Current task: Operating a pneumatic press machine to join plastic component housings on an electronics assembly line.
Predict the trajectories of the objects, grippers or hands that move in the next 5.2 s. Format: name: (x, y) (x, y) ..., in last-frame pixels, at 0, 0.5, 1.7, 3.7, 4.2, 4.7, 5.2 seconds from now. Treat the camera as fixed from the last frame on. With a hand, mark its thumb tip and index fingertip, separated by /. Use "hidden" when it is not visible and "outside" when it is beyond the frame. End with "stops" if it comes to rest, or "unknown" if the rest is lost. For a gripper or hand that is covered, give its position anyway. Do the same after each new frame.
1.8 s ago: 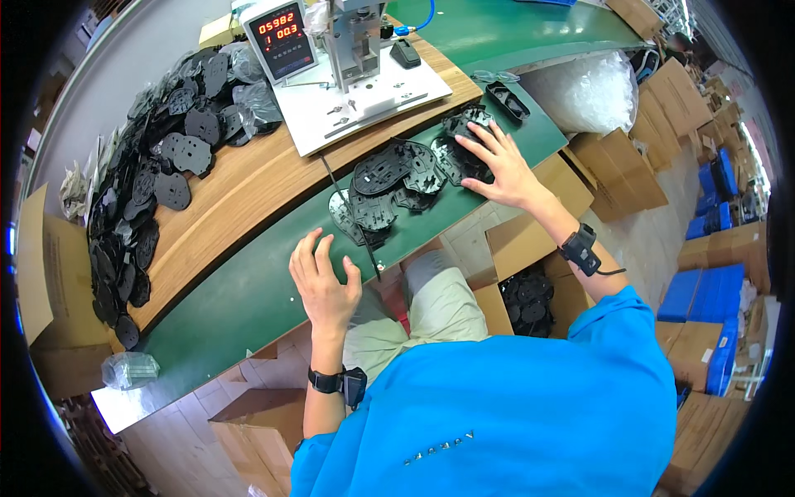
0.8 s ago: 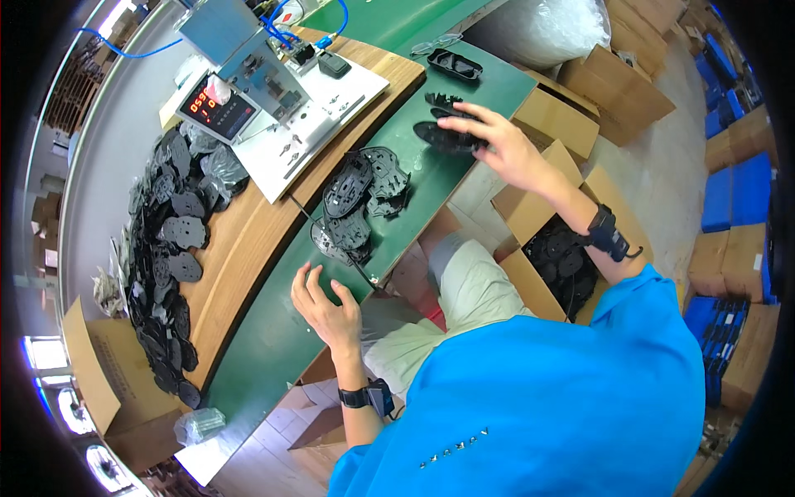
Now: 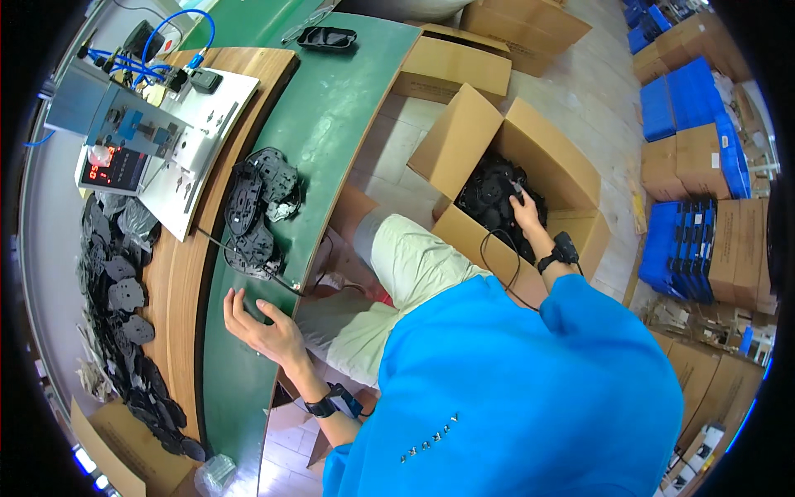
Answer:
bunch of black plastic housings: (258, 209) (258, 209) (289, 213) (284, 128) (285, 193) (516, 118) (512, 208)
left hand: (258, 303)/(239, 292) (266, 304)/(245, 294) (304, 273)/(270, 249) (288, 233)/(259, 211) (272, 254)/(258, 230) (250, 348)/(234, 336) (260, 344)/(240, 335)
right hand: (507, 195)/(510, 181) (471, 167)/(476, 144) (324, 244)/(274, 222) (269, 110)/(269, 111) (275, 174)/(279, 185) (524, 109)/(519, 105) (522, 166)/(522, 159)

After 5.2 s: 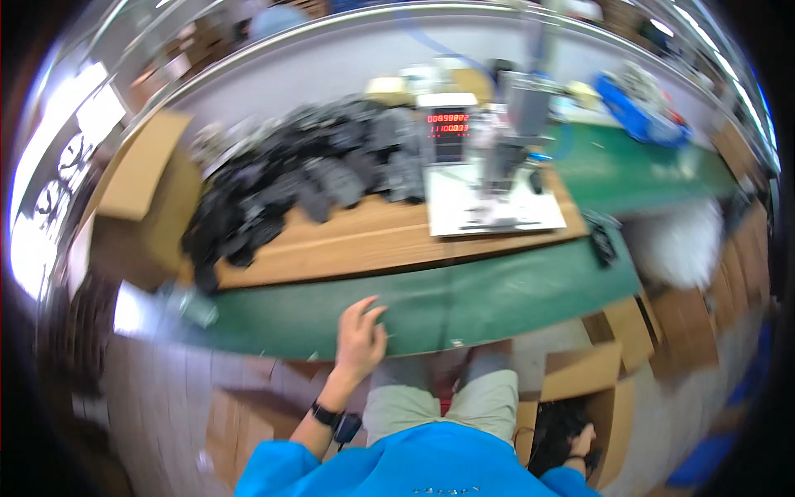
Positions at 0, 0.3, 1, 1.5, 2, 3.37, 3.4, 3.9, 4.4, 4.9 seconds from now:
heap of black plastic housings: (232, 230) (232, 230) (231, 250) (278, 240) stops
black oval plastic housing: hidden hidden hidden hidden hidden (499, 278) (501, 277) (505, 306) (493, 212) (500, 210)
black oval plastic housing: hidden hidden hidden hidden hidden (357, 239) (360, 234) (379, 223) (362, 225) (360, 220)
left hand: (374, 334)/(376, 315) (315, 298)/(302, 275) (256, 247)/(235, 226) (316, 257)/(305, 226) (259, 295)/(236, 275) (344, 250)/(335, 243) (348, 244)/(338, 237) (364, 234)/(358, 227) (352, 237)/(345, 232) (361, 241)/(354, 233)
right hand: (595, 420)/(599, 416) (627, 385)/(630, 380) (624, 355)/(621, 350) (566, 312)/(560, 312) (414, 328)/(400, 310) (498, 275)/(509, 254) (485, 289)/(500, 263) (512, 330)/(506, 311) (504, 237)/(488, 219) (514, 234)/(497, 210)

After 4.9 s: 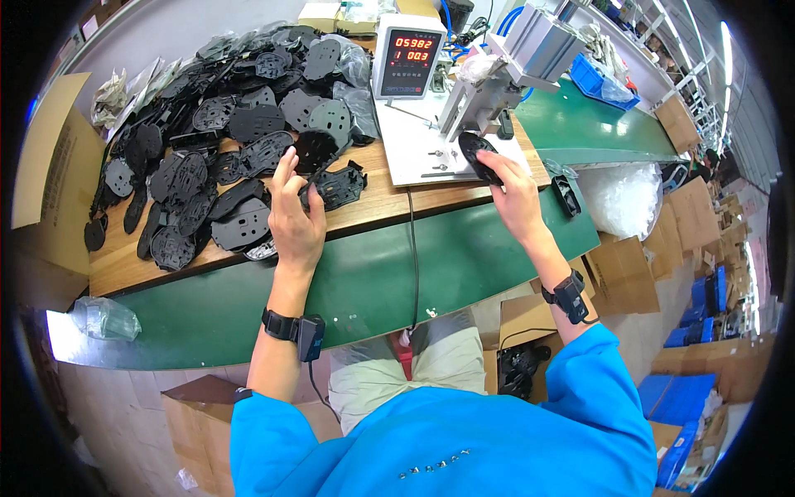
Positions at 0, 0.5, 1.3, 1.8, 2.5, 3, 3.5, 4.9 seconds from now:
black oval plastic housing: (481, 157) (481, 157) (480, 155) (465, 143) (470, 150) (470, 148) (471, 148) (504, 226)
black oval plastic housing: (312, 158) (340, 178) (349, 184) (331, 157) (358, 202) (383, 207) (379, 198) (473, 148)
left hand: (310, 187)/(305, 176) (334, 191)/(328, 183) (341, 190)/(339, 179) (322, 174)/(305, 166) (359, 208)/(363, 187) (369, 215)/(380, 198) (375, 210)/(376, 186) (463, 169)/(483, 154)
right hand: (493, 184)/(480, 156) (489, 186)/(480, 158) (486, 176)/(478, 155) (478, 163)/(470, 152) (477, 173)/(471, 154) (477, 174)/(472, 154) (478, 174)/(473, 153) (493, 251)/(502, 231)

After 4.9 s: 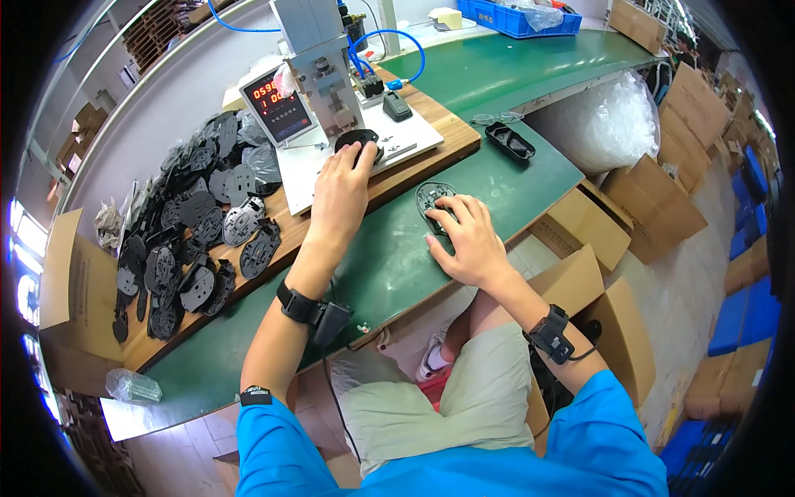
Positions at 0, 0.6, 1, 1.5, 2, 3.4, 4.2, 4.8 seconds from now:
black oval plastic housing: (358, 145) (356, 149) (359, 151) (361, 150) (363, 149) (475, 195) stops
black oval plastic housing: (260, 248) (260, 248) (260, 248) (255, 259) (272, 212) (360, 148) stops
black oval plastic housing: (244, 220) (244, 220) (244, 220) (244, 220) (244, 220) (244, 220) (244, 220) (272, 191)
left hand: (359, 170)/(371, 146) (362, 174)/(364, 130) (316, 205)/(303, 165) (298, 251)/(294, 220) (287, 217)/(277, 195) (353, 177)/(369, 152) (310, 195)/(288, 157) (295, 216)/(283, 198)
right hand: (432, 239)/(435, 214) (389, 188)/(377, 155) (376, 161)/(368, 154) (385, 163)/(373, 154) (385, 163)/(373, 154) (484, 218)/(484, 199) (383, 170)/(371, 158) (387, 168)/(373, 154)

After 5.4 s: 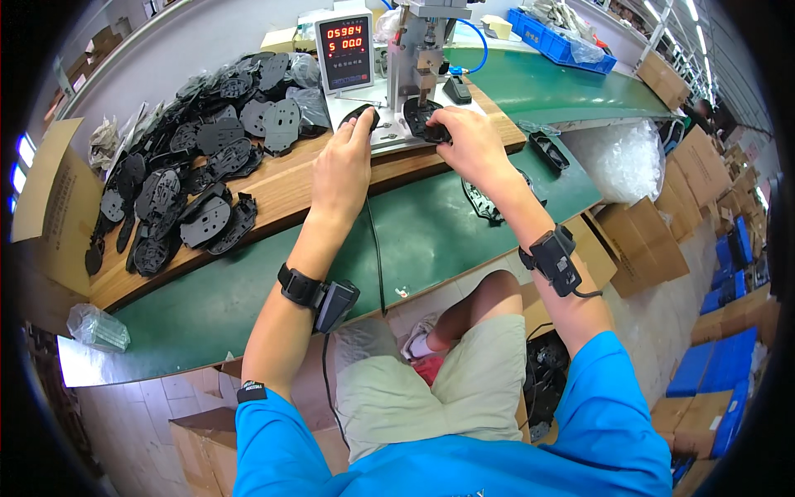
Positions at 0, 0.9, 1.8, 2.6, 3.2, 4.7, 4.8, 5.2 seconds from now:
black oval plastic housing: (426, 119) (433, 203) (438, 204) (438, 204) (438, 204) hidden hidden hidden
black oval plastic housing: (360, 121) (427, 114) (422, 119) (426, 120) (426, 120) (441, 199) stops
black oval plastic housing: (282, 125) (282, 125) (282, 125) (330, 135) (344, 128) (429, 115) stops
left hand: (366, 138)/(366, 114) (419, 138)/(440, 119) (303, 134)/(273, 104) (337, 144)/(330, 129) (346, 155)/(356, 126) (413, 139)/(436, 119) stops
right hand: (446, 139)/(434, 124) (436, 239)/(437, 205) (434, 143)/(427, 124) (444, 146)/(435, 128) (444, 146)/(436, 128) (437, 238)/(440, 205) (438, 238)/(440, 206) (458, 203)/(461, 169)

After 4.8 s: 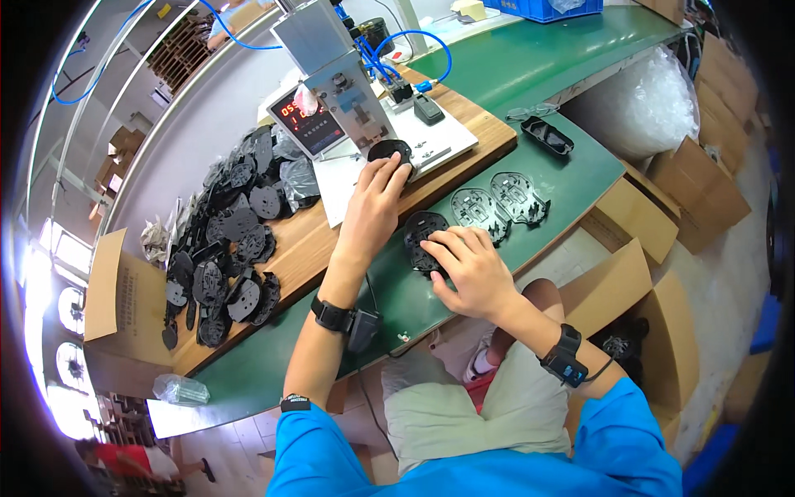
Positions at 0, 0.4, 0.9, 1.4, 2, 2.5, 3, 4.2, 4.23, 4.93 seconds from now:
black oval plastic housing: (390, 159) (391, 160) (393, 166) (392, 165) (391, 163) (390, 163) (390, 161) (443, 227) stops
black oval plastic housing: hidden hidden (237, 282) (242, 283) (218, 275) (273, 264) (295, 280) (392, 161) (392, 161) (375, 176)
left hand: (391, 186)/(404, 160) (394, 190)/(406, 158) (377, 203)/(368, 157) (244, 273)/(233, 274) (214, 274)/(208, 266) (283, 261)/(262, 250) (303, 303)/(295, 279) (386, 191)/(396, 158) (386, 191)/(395, 158) (389, 189)/(383, 154)
right hand: (436, 276)/(429, 244) (442, 241)/(431, 207) (418, 178)/(404, 164) (420, 179)/(406, 166) (418, 179)/(405, 167) (417, 176)/(405, 169) (417, 174)/(403, 166) (453, 259)/(447, 232) (454, 259)/(447, 232) (416, 179)/(402, 163)

